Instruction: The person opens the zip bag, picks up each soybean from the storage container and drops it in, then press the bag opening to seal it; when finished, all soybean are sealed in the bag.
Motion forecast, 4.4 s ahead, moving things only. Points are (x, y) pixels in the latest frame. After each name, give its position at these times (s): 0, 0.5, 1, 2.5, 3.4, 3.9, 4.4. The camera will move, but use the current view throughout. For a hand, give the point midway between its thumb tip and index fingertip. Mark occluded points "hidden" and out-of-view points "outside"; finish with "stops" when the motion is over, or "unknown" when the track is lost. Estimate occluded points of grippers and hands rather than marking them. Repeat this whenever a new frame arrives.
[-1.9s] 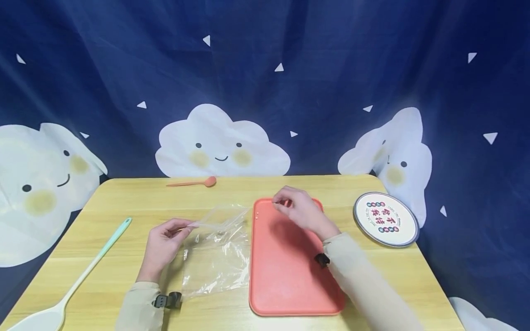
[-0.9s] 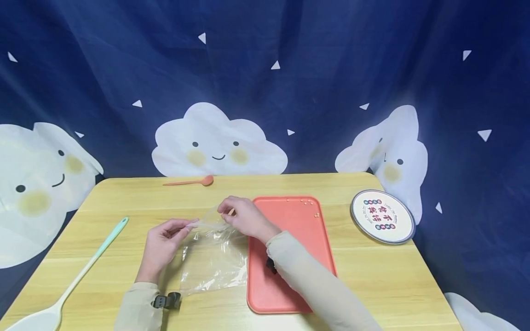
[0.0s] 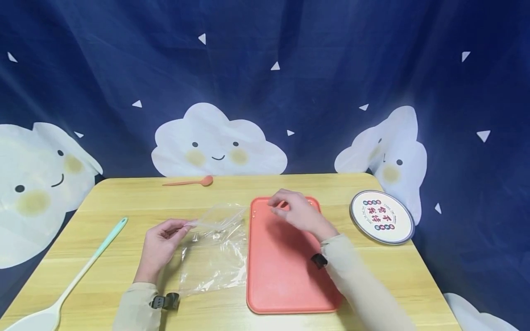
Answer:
soybean: (315, 216) (314, 215) (314, 215) (271, 204) hidden hidden hidden
right hand: (267, 209) (309, 212) (313, 217) (269, 207) (217, 214) (240, 208) (294, 209)

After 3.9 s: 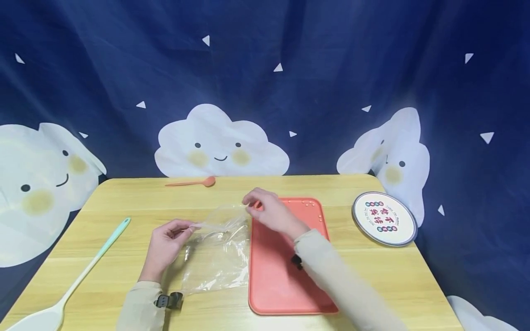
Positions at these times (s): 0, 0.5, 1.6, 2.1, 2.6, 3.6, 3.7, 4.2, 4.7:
soybean: (320, 220) hidden hidden (316, 216) (293, 210) (221, 216) hidden hidden hidden
right hand: (242, 208) (296, 210) (318, 222) (314, 220) (291, 212) (218, 217) (217, 219) (229, 212) (271, 203)

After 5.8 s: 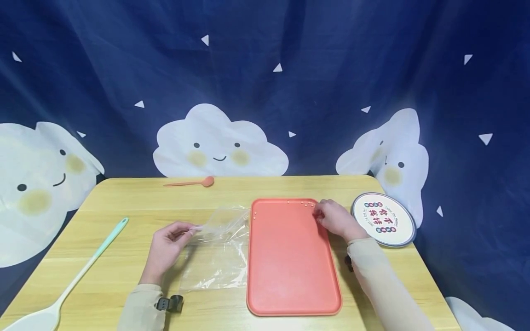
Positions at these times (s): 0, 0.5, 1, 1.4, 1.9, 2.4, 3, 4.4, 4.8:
soybean: hidden (314, 214) (297, 213) (270, 209) (230, 210) hidden hidden hidden hidden
right hand: (315, 217) (315, 216) (295, 215) (268, 211) (227, 213) (218, 218) (251, 207) (253, 220) (255, 220)

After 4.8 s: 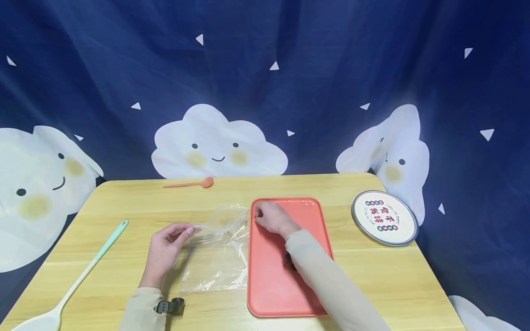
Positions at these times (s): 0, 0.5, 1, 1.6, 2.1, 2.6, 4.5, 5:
soybean: (256, 217) (261, 212) (243, 209) hidden hidden hidden hidden hidden
soybean: (254, 214) (254, 214) (254, 214) (254, 214) (254, 214) (254, 214) hidden (242, 210)
right hand: (254, 220) (257, 214) (240, 211) (217, 219) (234, 206) (254, 205) unknown

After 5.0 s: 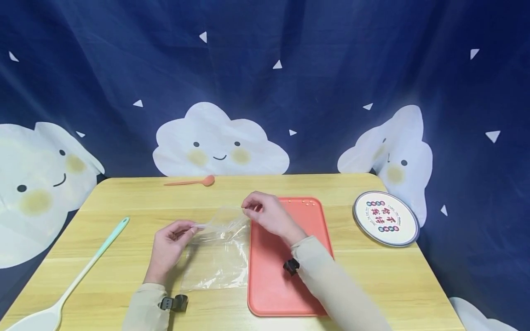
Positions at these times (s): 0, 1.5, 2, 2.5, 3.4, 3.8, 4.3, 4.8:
soybean: hidden hidden hidden (288, 202) (283, 205) (264, 207) (231, 211) hidden
right hand: (241, 211) (273, 203) (286, 205) (289, 206) (280, 207) (260, 210) (228, 214) (219, 216)

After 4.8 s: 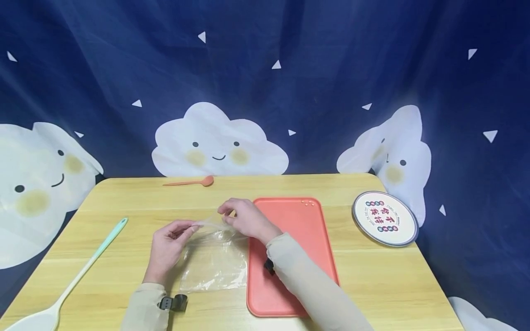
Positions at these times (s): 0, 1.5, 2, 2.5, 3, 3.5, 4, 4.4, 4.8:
soybean: (302, 201) (302, 201) (302, 201) (300, 203) (297, 205) (269, 209) (235, 212) (221, 214) hidden
right hand: (218, 216) (306, 208) (306, 207) (307, 207) (295, 206) (266, 213) (233, 214) (219, 216) (223, 218)

